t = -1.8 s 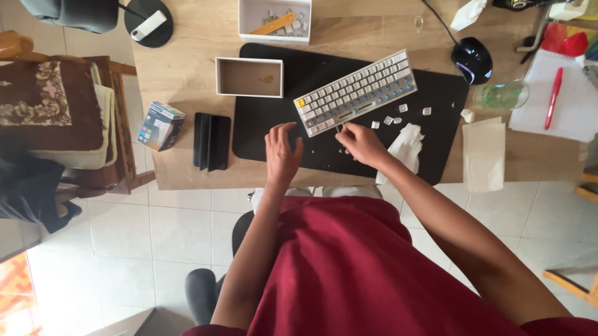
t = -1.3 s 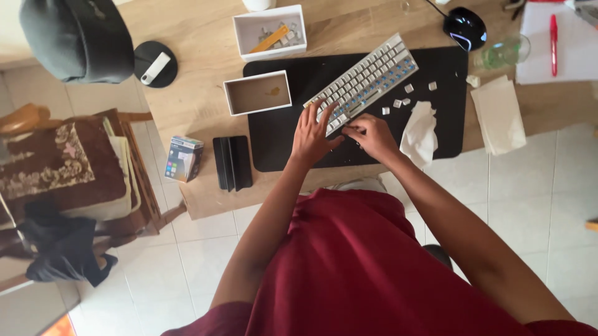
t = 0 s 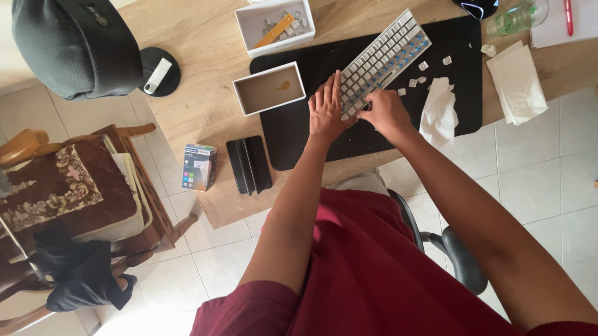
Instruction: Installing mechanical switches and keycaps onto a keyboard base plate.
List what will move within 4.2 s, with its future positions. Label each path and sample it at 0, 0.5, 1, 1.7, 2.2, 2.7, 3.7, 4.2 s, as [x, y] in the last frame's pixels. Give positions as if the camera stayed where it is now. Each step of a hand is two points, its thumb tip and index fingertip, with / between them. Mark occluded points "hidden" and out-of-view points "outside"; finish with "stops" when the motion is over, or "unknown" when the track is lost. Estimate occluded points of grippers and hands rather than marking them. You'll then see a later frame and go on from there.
right hand: [358, 115]/[367, 105] [355, 113]/[373, 110] [362, 116]/[374, 108] [361, 113]/[371, 104] [355, 117]/[369, 107] [354, 113]/[369, 106] [360, 96]/[366, 108] [356, 97]/[362, 107]

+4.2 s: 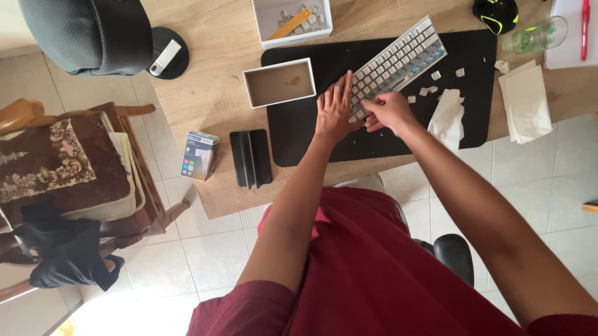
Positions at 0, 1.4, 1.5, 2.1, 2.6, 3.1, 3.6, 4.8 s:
left hand: [361, 126]/[348, 72] [362, 124]/[346, 70] [362, 123]/[346, 70] [361, 124]/[347, 69] [362, 125]/[346, 71] [361, 124]/[346, 70] [360, 123]/[345, 70] [359, 123]/[335, 66]
right hand: [363, 100]/[368, 111] [366, 95]/[370, 118] [367, 96]/[371, 119] [366, 95]/[372, 115] [369, 101]/[368, 118] [363, 97]/[373, 112] [364, 96]/[370, 116] [368, 119]/[381, 126]

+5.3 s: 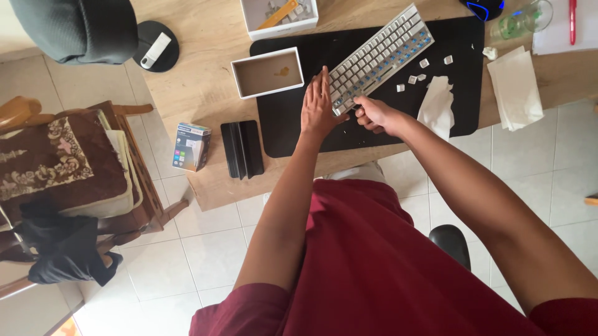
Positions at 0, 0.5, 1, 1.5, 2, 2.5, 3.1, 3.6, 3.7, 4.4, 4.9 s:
black keycap puller: [356, 105] hidden hidden hidden hidden [354, 111] [342, 111] [338, 108] [337, 109] hidden hidden
small white keycap: hidden hidden hidden hidden [356, 98] hidden hidden hidden hidden hidden [362, 111]
right hand: [355, 100]/[365, 113] [346, 91]/[354, 112] [347, 94]/[345, 108] [349, 94]/[351, 113] [356, 91]/[365, 103] [355, 104]/[363, 119] [344, 104]/[348, 117] [341, 100]/[337, 114] [340, 101]/[340, 119] [343, 105]/[357, 126] [366, 102]/[374, 119]

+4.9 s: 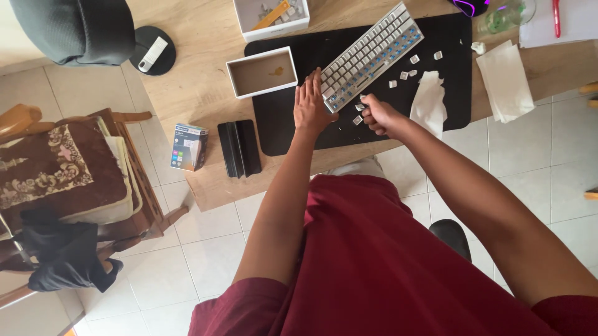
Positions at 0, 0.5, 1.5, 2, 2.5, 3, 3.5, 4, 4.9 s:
white mechanical keyboard: [368, 58] [373, 56] [393, 47] [393, 47] [393, 47] [393, 47] [393, 47] [393, 47] [387, 52]
black keycap puller: hidden [413, 85] [411, 103] [416, 99] [431, 75] [417, 72] [418, 68] [413, 73] hidden
left hand: [337, 117]/[316, 67] [337, 117]/[314, 65] [340, 114]/[330, 94] [324, 113]/[329, 123] [392, 64]/[391, 54] [410, 70]/[412, 73] [413, 69]/[409, 63] [413, 74]/[410, 70] [407, 58]/[402, 35]
right hand: [363, 98]/[371, 114] [424, 80]/[406, 100] [411, 104]/[414, 106] [415, 104]/[416, 106] [434, 57]/[431, 68] [424, 67]/[424, 60] [430, 51]/[425, 53] [417, 67]/[409, 77] [427, 43]/[435, 63]

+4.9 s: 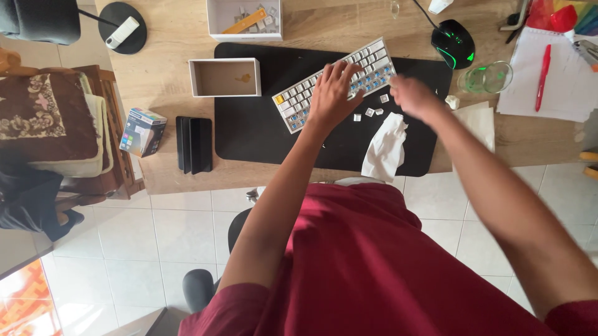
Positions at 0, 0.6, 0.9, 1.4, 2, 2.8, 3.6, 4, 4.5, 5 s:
long white keycap: [381, 63] [381, 63] hidden hidden hidden hidden hidden [353, 105] [361, 122] [357, 133]
left hand: [363, 91]/[359, 69] [363, 103]/[353, 50] [364, 103]/[355, 47] [366, 102]/[356, 46] [363, 95]/[354, 48] [359, 80]/[352, 47] [363, 91]/[370, 79] [365, 102]/[359, 99] [360, 129]/[352, 126] [355, 134]/[348, 130]
right hand: [393, 78]/[398, 98] [384, 59]/[389, 75] [381, 57]/[383, 75] [377, 60]/[383, 78] [378, 55]/[382, 74] [387, 51]/[404, 59] [395, 84]/[399, 99] [403, 86]/[405, 102] [399, 89]/[402, 106] [397, 87]/[394, 100]

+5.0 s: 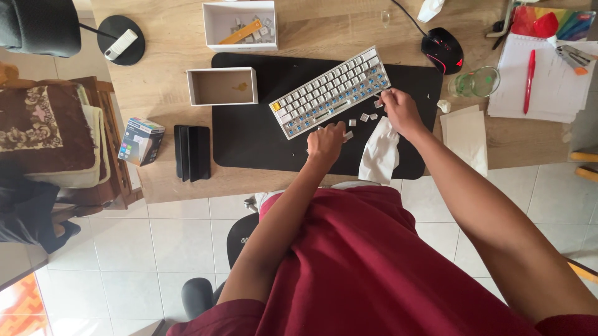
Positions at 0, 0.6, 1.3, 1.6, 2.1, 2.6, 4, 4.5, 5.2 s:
black keycap puller: [380, 96] [344, 110] [309, 125] hidden hidden hidden hidden hidden hidden
left hand: [346, 137]/[339, 133] [340, 124]/[334, 119] [298, 126]/[297, 123] [302, 131]/[283, 98] [310, 136]/[284, 91] stops
right hand: [384, 91]/[382, 104] [345, 111]/[344, 113] [310, 124]/[316, 137] [320, 115]/[320, 120] [305, 101]/[309, 118] [307, 101]/[310, 117] [312, 98]/[311, 110] [312, 100]/[310, 110] [313, 101]/[326, 122]

